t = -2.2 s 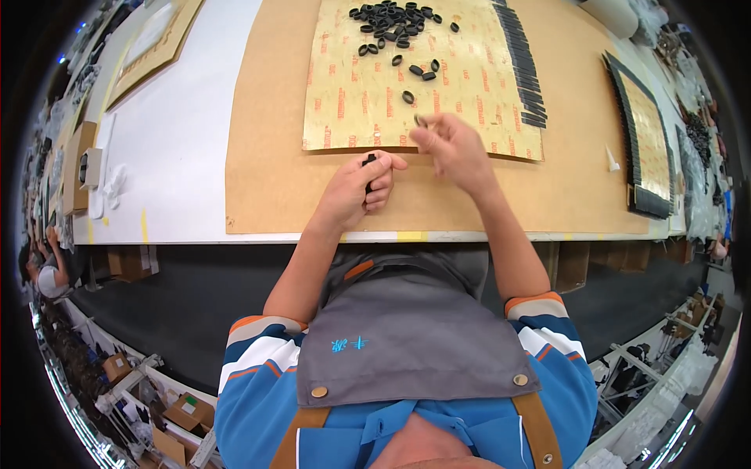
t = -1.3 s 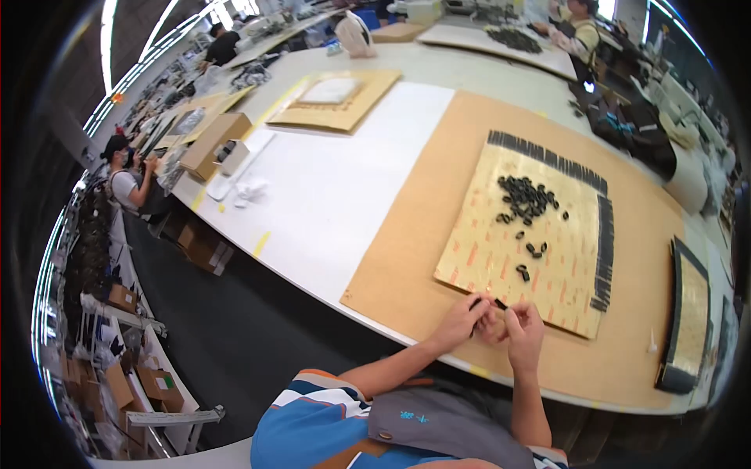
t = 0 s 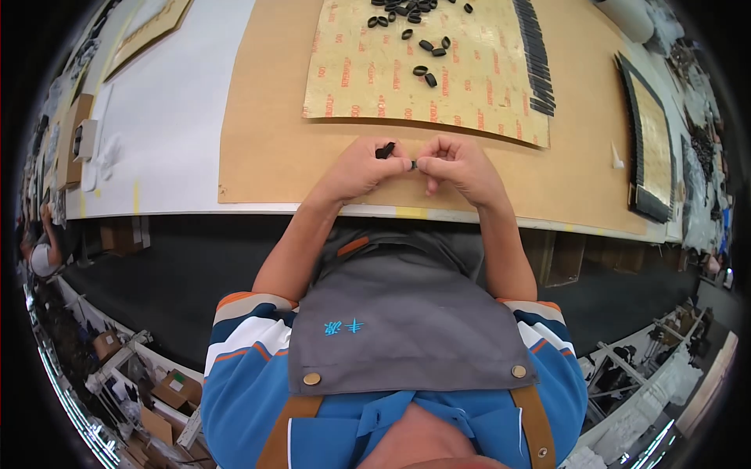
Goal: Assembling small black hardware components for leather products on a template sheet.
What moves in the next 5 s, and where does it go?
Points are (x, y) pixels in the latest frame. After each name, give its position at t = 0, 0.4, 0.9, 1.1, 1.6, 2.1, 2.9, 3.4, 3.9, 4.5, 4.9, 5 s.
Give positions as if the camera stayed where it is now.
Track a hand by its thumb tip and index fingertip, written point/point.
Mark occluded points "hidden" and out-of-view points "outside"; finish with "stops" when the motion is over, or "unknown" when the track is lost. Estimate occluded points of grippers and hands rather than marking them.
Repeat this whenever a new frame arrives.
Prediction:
bunch of black strips: (385, 150) (391, 155) (395, 155) (394, 156) (394, 157) (381, 162) (382, 153) (365, 146) (367, 163) hidden hidden hidden
small black loop: (414, 165) (427, 170) (421, 170) (420, 171) (419, 171) hidden hidden (458, 80) stops
left hand: (411, 165)/(404, 172) (414, 169)/(408, 176) (413, 169)/(405, 177) (412, 169)/(404, 178) (412, 170)/(403, 177) (398, 176)/(394, 179) (404, 155)/(411, 158) (384, 142)/(398, 150) (382, 157)/(391, 164) (384, 155)/(388, 163) (493, 203)/(480, 201) (523, 222)/(511, 212)
right hand: (423, 165)/(424, 164) (441, 168)/(433, 163) (429, 166)/(431, 165) (427, 167)/(430, 166) (426, 167)/(429, 166) (410, 181)/(414, 191) (418, 163)/(423, 183) (439, 99)/(431, 96) (530, 194)/(531, 193) (519, 187)/(517, 202) (520, 195)/(515, 205) (538, 224)/(528, 231)

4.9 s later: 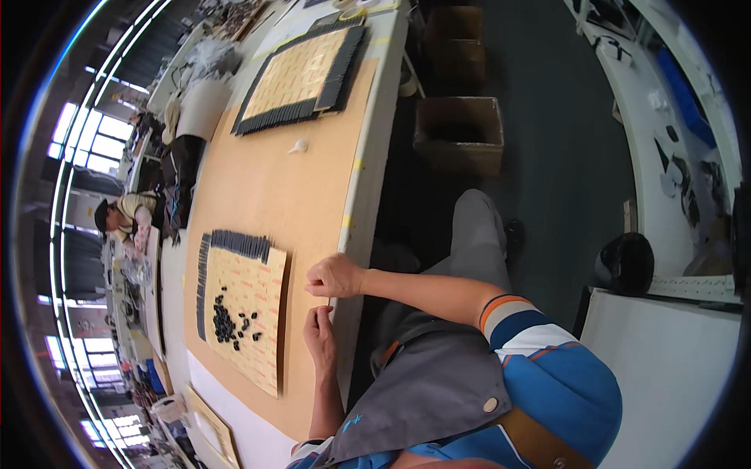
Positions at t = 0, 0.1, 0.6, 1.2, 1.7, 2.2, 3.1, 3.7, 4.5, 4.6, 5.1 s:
bunch of black strips: hidden hidden hidden hidden hidden (546, 50) hidden hidden (599, 88) (571, 68) (500, 75)
left hand: (322, 307)/(328, 310) (340, 274)/(337, 281) (346, 237)/(334, 246) (353, 245)/(341, 257) (533, 102)/(538, 121) (562, 54)/(566, 67) (584, 163)/(569, 164) (597, 184)/(592, 185) (606, 86)/(612, 104) (579, 67)/(588, 83) (466, 35)/(480, 37)
right hand: (315, 283)/(329, 281) (342, 258)/(357, 259) (484, 220)/(493, 225) (518, 213)/(523, 220) (586, 152)/(584, 159) (544, 66)/(543, 84) (619, 124)/(612, 141) (649, 153)/(641, 169) (609, 100)/(611, 109) (583, 85)/(588, 94) (494, 44)/(497, 48)

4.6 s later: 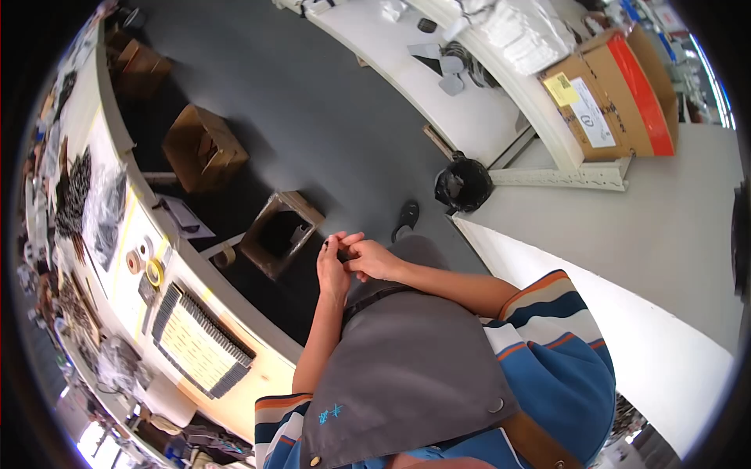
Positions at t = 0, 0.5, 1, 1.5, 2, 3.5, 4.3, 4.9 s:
bunch of black strips: (326, 245) (304, 301) (288, 344) (337, 390) (365, 415) (361, 431) (365, 427) (371, 426)
small black loop: hidden hidden hidden hidden (349, 412) (350, 424) (359, 423) (366, 421)
left hand: (330, 238)/(344, 236) (256, 284)/(263, 276) (279, 345)/(279, 336) (324, 390)/(329, 383) (356, 419)/(351, 411) (353, 429)/(355, 425) (362, 424)/(364, 422) (369, 423)/(369, 419)
right hand: (346, 265)/(353, 267) (285, 297)/(288, 296) (290, 329)/(291, 326) (322, 385)/(324, 382) (344, 411)/(343, 409) (346, 422)/(346, 421) (359, 421)/(358, 421) (364, 422)/(363, 419)

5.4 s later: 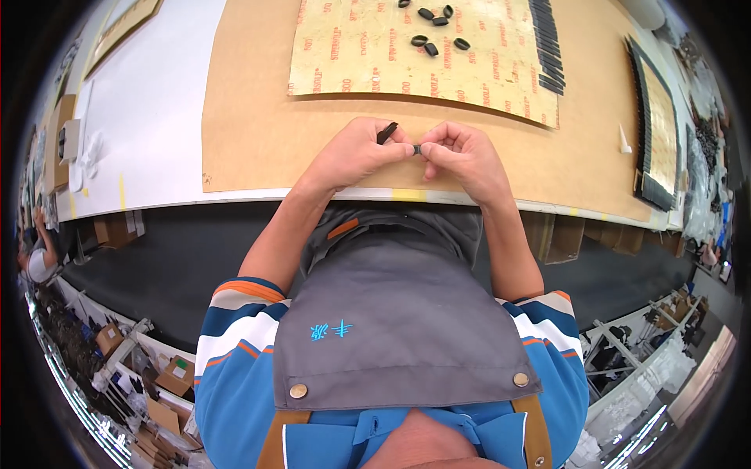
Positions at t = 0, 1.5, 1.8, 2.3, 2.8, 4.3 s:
left hand: (413, 151)/(405, 155) (413, 152)/(403, 160) (411, 154)/(399, 163) (411, 152)/(402, 159) (410, 151)/(399, 161) (403, 127)/(412, 140)
right hand: (426, 146)/(426, 150) (444, 152)/(434, 149) (436, 153)/(430, 151) (430, 150)/(429, 148) (427, 148)/(430, 147) (431, 112)/(443, 131)

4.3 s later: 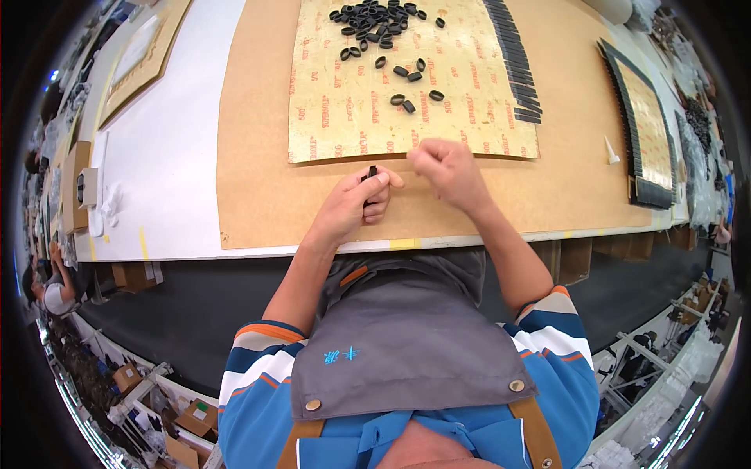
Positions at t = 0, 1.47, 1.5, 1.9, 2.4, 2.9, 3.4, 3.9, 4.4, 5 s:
bunch of black strips: (371, 175) (366, 179) (366, 180) (369, 188) (370, 182) (375, 185) (376, 185) (377, 186) (381, 193) (379, 193)
small black loop: hidden (395, 181) (394, 182) (402, 194) (409, 192) (405, 197) (403, 199) (402, 199) (402, 206) (407, 206)
left hand: (384, 176)/(394, 186) (393, 183)/(388, 184) (394, 184)/(387, 186) (395, 195)/(390, 203) (394, 192)/(389, 199) (396, 198)/(390, 206) (396, 197)/(390, 205) (395, 201)/(390, 206) (395, 207)/(393, 212) (396, 208)/(392, 213)
right hand: (407, 159)/(422, 174) (407, 182)/(404, 182) (407, 184)/(405, 184) (408, 191)/(411, 192) (419, 194)/(408, 188) (414, 193)/(409, 192) (409, 196)/(413, 190) (408, 199)/(414, 194) (408, 203)/(410, 199) (414, 211)/(412, 209)

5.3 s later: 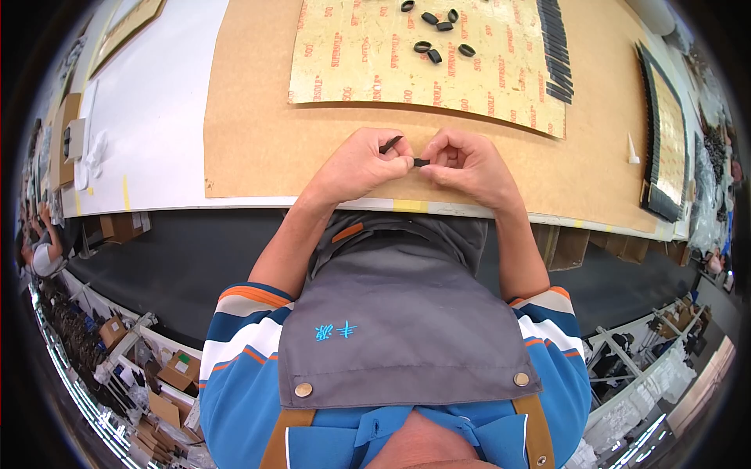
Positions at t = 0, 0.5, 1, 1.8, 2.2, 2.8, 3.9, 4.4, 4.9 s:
bunch of black strips: (390, 144) (410, 162) (361, 134) (371, 134) (383, 140) (364, 137) (375, 134) (376, 136) (376, 140)
left hand: (407, 164)/(403, 168) (418, 179)/(410, 180) (365, 104)/(396, 100) (409, 127)/(408, 130) (421, 142)/(410, 148) (405, 151)/(399, 158) (406, 148)/(400, 155) (407, 149)/(401, 157) (405, 154)/(401, 158)
right hand: (425, 174)/(427, 159) (424, 183)/(435, 201) (432, 83)/(442, 83) (421, 125)/(421, 127) (424, 146)/(425, 145) (418, 147)/(422, 146) (421, 147)/(424, 144) (420, 149)/(424, 145) (415, 150)/(419, 145)

